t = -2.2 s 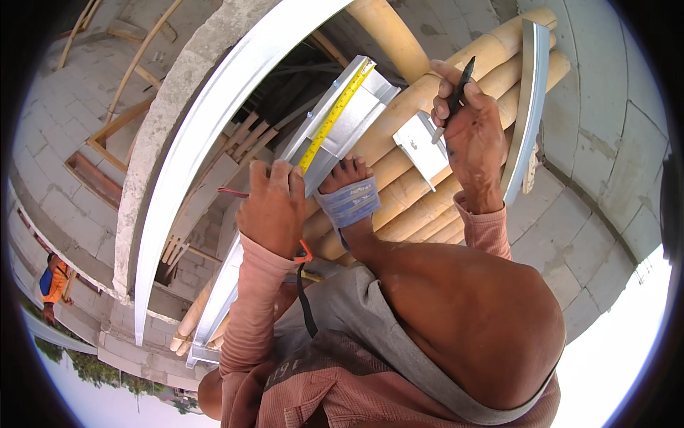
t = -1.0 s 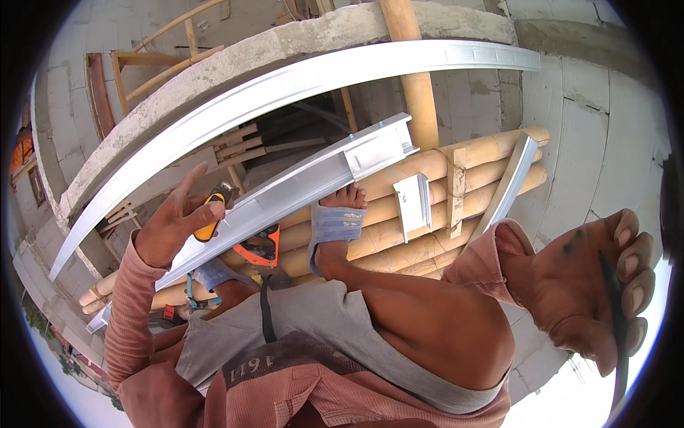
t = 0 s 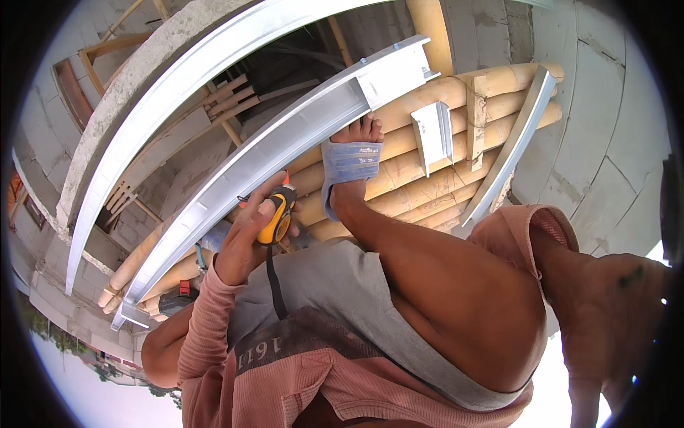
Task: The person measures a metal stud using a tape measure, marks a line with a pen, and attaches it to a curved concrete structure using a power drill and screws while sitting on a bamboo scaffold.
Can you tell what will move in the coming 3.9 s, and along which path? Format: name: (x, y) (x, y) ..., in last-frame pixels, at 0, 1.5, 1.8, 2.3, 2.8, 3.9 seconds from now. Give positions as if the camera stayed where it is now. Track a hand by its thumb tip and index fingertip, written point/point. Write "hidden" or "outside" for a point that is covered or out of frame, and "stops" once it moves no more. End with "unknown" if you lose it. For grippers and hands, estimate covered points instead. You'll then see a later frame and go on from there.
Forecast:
yellow and black tape measure: (277, 216) (500, 110) stops
long silver metal stud: (237, 173) (273, 142) (245, 159) (210, 149) (166, 180) (168, 160)
short silver metal channel piece: (433, 136) (431, 133) (439, 104) (462, 91) (446, 101) (289, 6)
left hand: (264, 204)/(284, 177) (283, 159)/(281, 96) (253, 177)/(245, 118) (230, 152)/(215, 88) (231, 132)/(212, 73) (232, 116)/(197, 68)

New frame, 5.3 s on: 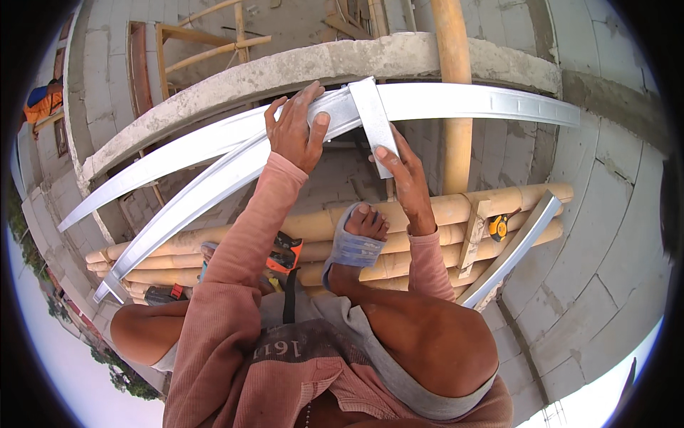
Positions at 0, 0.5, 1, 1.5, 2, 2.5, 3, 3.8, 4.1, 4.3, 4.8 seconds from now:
long silver metal stud: (227, 174) (226, 176) (222, 179) (222, 180) (231, 172) (222, 173) (227, 167) (213, 185) (215, 184) (219, 181) (197, 203)
short silver metal channel piece: (374, 125) (372, 125) (385, 125) (371, 129) (372, 125) (365, 125) (352, 128) (370, 128) (377, 130) (383, 124) (403, 115)
left hand: (326, 114)/(317, 86) (335, 120)/(318, 86) (355, 134)/(336, 88) (350, 129)/(345, 108) (344, 113)/(325, 81) (326, 105)/(321, 86) (320, 109)/(322, 91) (345, 109)/(324, 92) (359, 108)/(327, 92) (364, 105)/(329, 86) (368, 106)/(340, 89)
right hand: (379, 150)/(387, 125) (379, 149)/(381, 127) (395, 163)/(414, 112) (371, 159)/(391, 125) (383, 151)/(383, 128) (375, 153)/(381, 126) (361, 155)/(368, 130) (384, 154)/(392, 134) (379, 160)/(392, 136) (389, 152)/(399, 134) (412, 140)/(416, 134)

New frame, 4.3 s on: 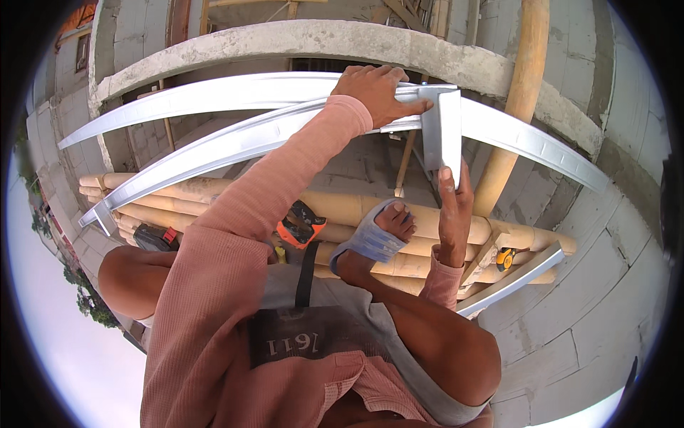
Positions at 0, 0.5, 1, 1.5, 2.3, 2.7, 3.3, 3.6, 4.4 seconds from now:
long silver metal stud: (251, 139) (215, 152) (250, 144) (247, 142) (251, 136) (262, 132) (266, 128) (263, 131) (260, 130)
short silver metal channel piece: (441, 134) (456, 128) (443, 127) (434, 137) (433, 136) (420, 139) stops
left hand: (428, 108)/(394, 74) (430, 109)/(403, 80) (423, 103)/(394, 78) (422, 108)/(393, 77) (419, 107)/(389, 80) (396, 108)/(385, 85) (379, 105)/(384, 84) (381, 104)/(384, 84) (385, 103)/(384, 84)
right hand: (443, 166)/(450, 147) (459, 156)/(460, 148) (451, 160)/(445, 153) (438, 165)/(436, 151) (435, 165)/(441, 145) (427, 171)/(433, 150) (418, 177)/(429, 147) (419, 176)/(434, 146) (424, 174)/(432, 146)

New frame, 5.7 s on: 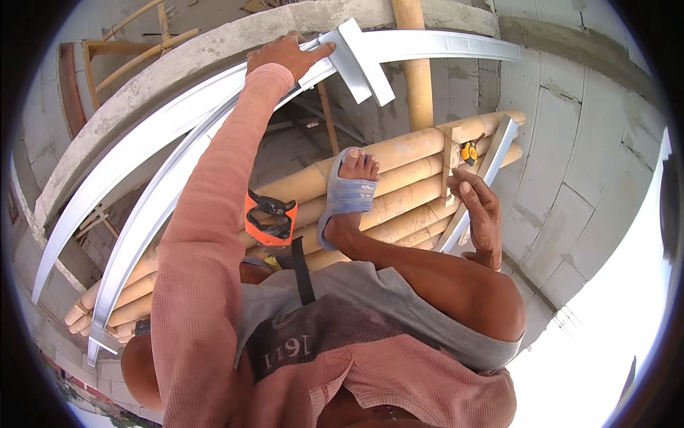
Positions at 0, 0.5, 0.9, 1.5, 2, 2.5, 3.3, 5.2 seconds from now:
long silver metal stud: (176, 171) (178, 175) (173, 175) (163, 171) (156, 172) (176, 168) (130, 355) (130, 355)
short silver metal channel piece: (360, 64) (364, 59) (354, 61) (411, 87) (422, 147) (418, 149) hidden hidden
red and black cordless drill: hidden hidden hidden hidden hidden hidden (226, 376) (111, 306)
left hand: (332, 51)/(294, 39) (335, 46)/(300, 37) (336, 48)/(298, 42) (328, 73)/(293, 38) (323, 74)/(285, 33) (259, 81)/(240, 19) (180, 408)/(188, 398) (160, 371)/(160, 359)
right hand: (462, 185)/(455, 172) (349, 246)/(324, 209) (346, 85)/(374, 55) (409, 102)/(411, 93) (416, 165)/(421, 150) (414, 170)/(425, 152) outside (128, 298)/(103, 294)

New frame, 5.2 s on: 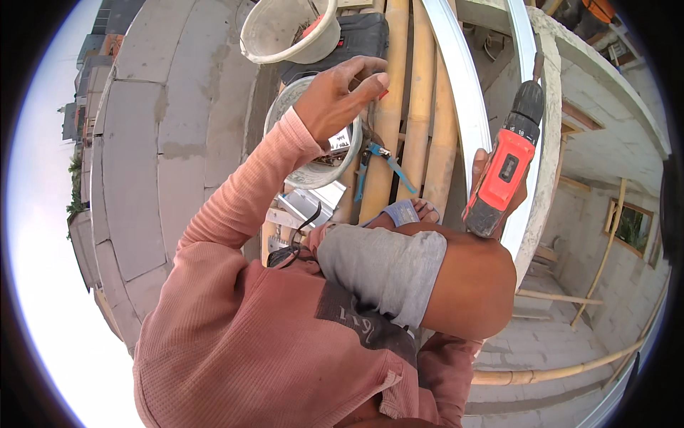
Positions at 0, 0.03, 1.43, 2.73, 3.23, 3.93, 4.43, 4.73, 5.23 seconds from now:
red and black cordless drill: (504, 166) (518, 173) (546, 250) (542, 258) (542, 257) (542, 259) (534, 264) (540, 318) (443, 386)
white cardboard screw box: (335, 148) (335, 148) (321, 140) (325, 141) (325, 141) (325, 141) (325, 141) hidden hidden
small metal screw: hidden hidden hidden hidden hidden hidden (299, 99) (507, 108) (516, 356)
left hand: (389, 85)/(378, 69) (365, 86)/(358, 73) (310, 139)/(313, 131) (315, 138)/(315, 132) (318, 138)/(317, 132) (315, 126)/(316, 126) (292, 95)/(299, 96) (506, 100)/(515, 103) (522, 356)/(517, 352)
right hand: (481, 172)/(512, 158) (488, 177)/(519, 165) (502, 249)/(512, 239) (498, 259)/(504, 252) (500, 260)/(505, 254) (503, 255)/(506, 248) (508, 251)/(509, 242) (520, 322)/(526, 301) (444, 393)/(455, 375)

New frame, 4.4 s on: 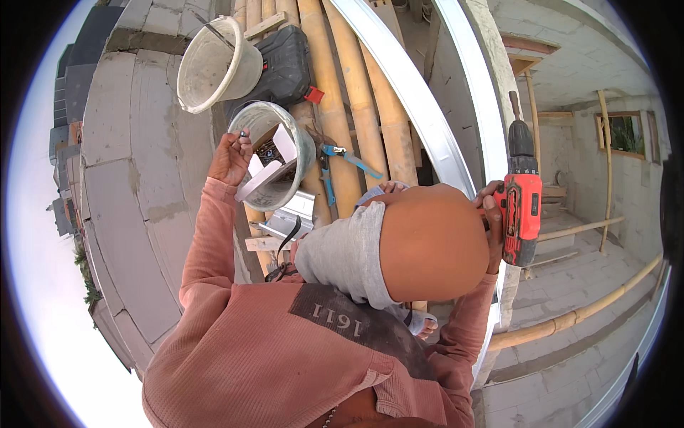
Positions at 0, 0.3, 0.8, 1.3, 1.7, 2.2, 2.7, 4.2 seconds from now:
short silver metal channel piece: hidden hidden (449, 382) (449, 382) (449, 382) (449, 382) (449, 382) (466, 332)
red and black cordless drill: (519, 203) (548, 257) (490, 367) (450, 375) (438, 374) (435, 399) (425, 410) (427, 415)
small metal screw: (244, 135) (414, 61) (541, 303) (506, 328) (504, 334) (489, 370) (475, 390) (477, 390)
left hand: (236, 133)/(243, 132) (405, 54)/(422, 52) (547, 301)/(541, 299) (511, 328)/(503, 327) (508, 334)/(497, 333) (467, 339)/(460, 335) (451, 419)/(439, 424) (477, 356)/(498, 317)
right hand: (485, 201)/(485, 191) (523, 269)/(524, 245) (477, 365)/(484, 343) (440, 366)/(457, 360) (430, 364)/(446, 359) (434, 387)/(442, 379) (426, 399)/(432, 394) (426, 404)/(435, 399)

